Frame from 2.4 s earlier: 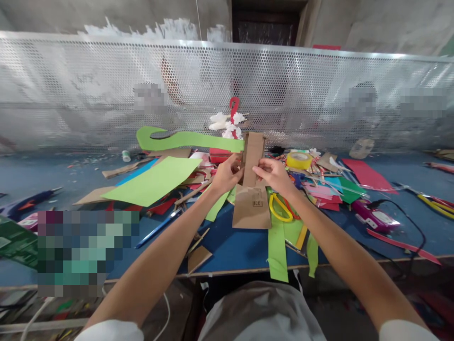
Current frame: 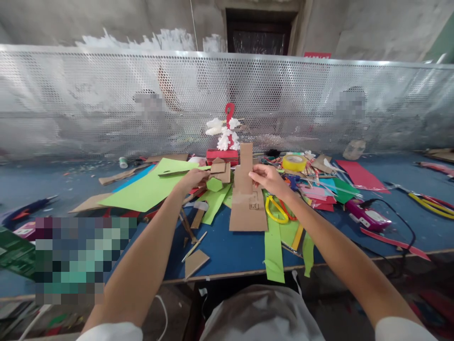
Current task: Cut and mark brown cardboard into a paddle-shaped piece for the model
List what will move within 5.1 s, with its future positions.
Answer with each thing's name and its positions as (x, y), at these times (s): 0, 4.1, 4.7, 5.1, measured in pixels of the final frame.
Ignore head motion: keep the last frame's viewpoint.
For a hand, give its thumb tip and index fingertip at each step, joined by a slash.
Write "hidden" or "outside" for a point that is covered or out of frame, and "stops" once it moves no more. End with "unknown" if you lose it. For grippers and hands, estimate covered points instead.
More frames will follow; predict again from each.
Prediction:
large brown cardboard sheet: (248, 199) hidden (247, 209) (247, 209)
narrow brown cardboard strip: hidden hidden (221, 162) (237, 174)
yellow-handled scissors: (276, 208) (255, 188) (282, 203) (282, 206)
right hand: (246, 175)/(251, 177) (243, 172)/(244, 181) (274, 201)/(277, 193) (248, 184)/(251, 186)

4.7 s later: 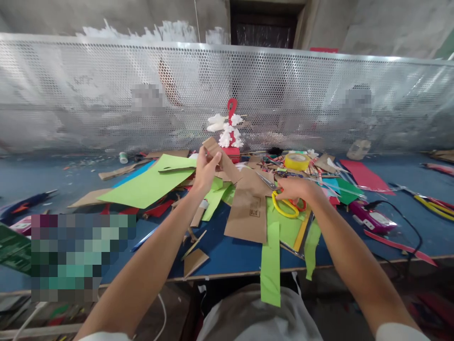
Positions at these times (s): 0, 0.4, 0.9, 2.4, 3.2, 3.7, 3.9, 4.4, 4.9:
large brown cardboard sheet: (248, 207) (248, 207) (249, 209) (259, 154) (263, 148) (275, 145) stops
narrow brown cardboard strip: (222, 159) (238, 172) (240, 189) (243, 165) (245, 165) (253, 170) stops
left hand: (222, 152)/(215, 148) (242, 166)/(237, 158) (247, 186)/(245, 176) (242, 165)/(237, 149) (249, 176)/(247, 171) (250, 178)/(249, 159) (251, 178)/(248, 156) (252, 177)/(249, 159) (253, 179)/(252, 159)
right hand: (275, 200)/(279, 193) (249, 182)/(253, 185) (255, 185)/(257, 184) (252, 169)/(252, 163) (256, 167)/(259, 160) (267, 160)/(270, 153) (265, 161)/(271, 151) (259, 163)/(283, 145) (259, 163)/(282, 146)

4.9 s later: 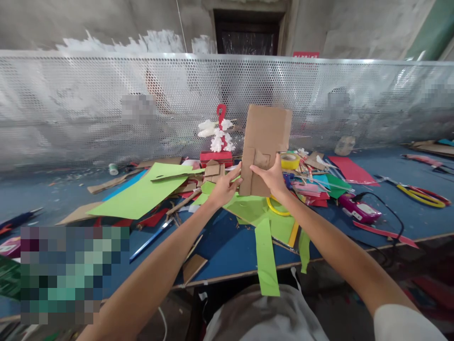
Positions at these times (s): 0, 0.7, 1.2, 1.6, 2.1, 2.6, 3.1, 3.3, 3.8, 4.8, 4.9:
large brown cardboard sheet: (265, 148) (269, 144) (269, 144) (253, 149) (254, 148) (253, 150) (225, 141) (236, 147) (229, 143) (248, 147) (248, 148)
narrow brown cardboard strip: (247, 170) (248, 168) (249, 167) (235, 174) (236, 174) (235, 175) (214, 167) (224, 171) (219, 168) (232, 174) (232, 174)
left hand: (246, 181)/(243, 162) (247, 192)/(242, 165) (248, 186)/(243, 164) (237, 170)/(230, 152) (236, 170)/(232, 153) (236, 169)/(236, 163) (215, 156)/(213, 153) (224, 161)/(219, 153) (220, 158)/(210, 146) (234, 167)/(225, 149) (234, 168)/(225, 149)
right hand: (250, 165)/(272, 147) (254, 161)/(276, 144) (253, 161)/(278, 143) (239, 171)/(261, 150) (237, 171)/(261, 149) (237, 170)/(260, 150) (271, 150)/(272, 147) (253, 161)/(256, 158) (232, 194)/(226, 187) (242, 179)/(236, 162) (242, 179)/(234, 164)

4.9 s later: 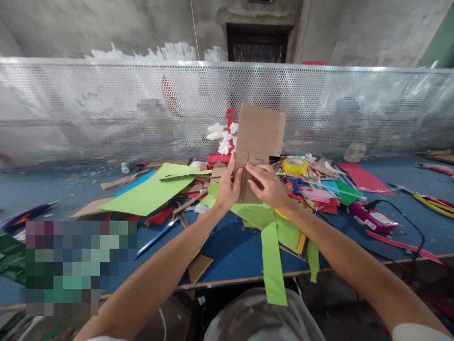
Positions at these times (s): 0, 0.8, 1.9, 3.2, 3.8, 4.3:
large brown cardboard sheet: (257, 150) (244, 150) (246, 146) (228, 144) (230, 145) (238, 148)
narrow brown cardboard strip: (240, 175) (233, 172) (234, 173) (220, 167) (222, 168) (228, 171)
left hand: (242, 169)/(233, 150) (234, 163)/(225, 149) (236, 163)/(225, 149) (220, 156)/(207, 141) (222, 157)/(217, 146) (227, 161)/(225, 149)
right hand: (249, 180)/(242, 165) (241, 191)/(237, 174) (242, 199)/(234, 188) (268, 188)/(260, 190) unknown

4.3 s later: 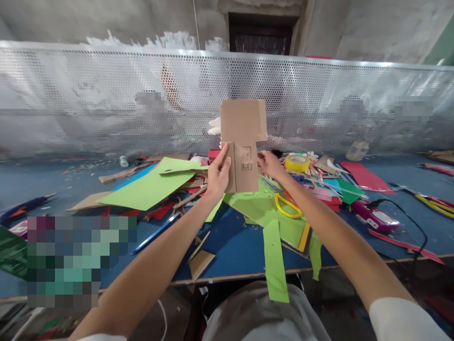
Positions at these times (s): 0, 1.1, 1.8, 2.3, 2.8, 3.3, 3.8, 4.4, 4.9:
large brown cardboard sheet: (241, 143) (264, 147) (264, 149) (262, 148) (261, 149) (256, 148) (254, 148) (242, 148) (246, 148)
narrow brown cardboard strip: (230, 167) (240, 171) (241, 172) (241, 172) (241, 173) (238, 171) (238, 172) (231, 170) (233, 170)
pink pen: (262, 160) (263, 147) (266, 147) (268, 147) (266, 148) (265, 150) (254, 158) (246, 175) (247, 169)
left hand: (230, 156)/(227, 144) (247, 166)/(249, 153) (247, 166)/(250, 152) (246, 165)/(247, 151) (244, 164)/(244, 150) (241, 162)/(238, 148) (240, 162)/(237, 149) (232, 159)/(230, 146) (234, 160)/(232, 147)
right hand: (257, 149)/(260, 154) (251, 148)/(247, 147) (254, 148)/(251, 148) (256, 148)/(253, 149) (256, 148)/(252, 147) (257, 150)/(252, 148) (249, 159)/(243, 151) (241, 173)/(238, 175) (241, 170)/(235, 163)

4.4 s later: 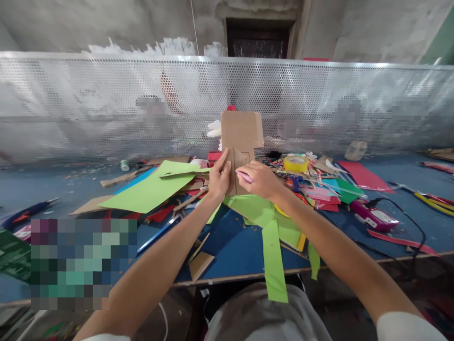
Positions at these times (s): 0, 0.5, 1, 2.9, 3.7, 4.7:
large brown cardboard sheet: (240, 150) (244, 150) (225, 142) hidden (247, 146) (262, 145)
narrow brown cardboard strip: (230, 171) (232, 172) (218, 165) hidden (232, 170) (237, 169)
pink pen: (245, 176) (246, 171) (238, 199) (249, 163) (256, 157) (260, 150)
left hand: (230, 161)/(228, 148) (232, 162)/(230, 149) (217, 154)/(212, 141) unknown
right hand: (239, 175)/(236, 176) (239, 171)/(234, 165) (233, 199)/(236, 202) (245, 166)/(238, 153) (250, 161)/(243, 164) (256, 150)/(247, 147)

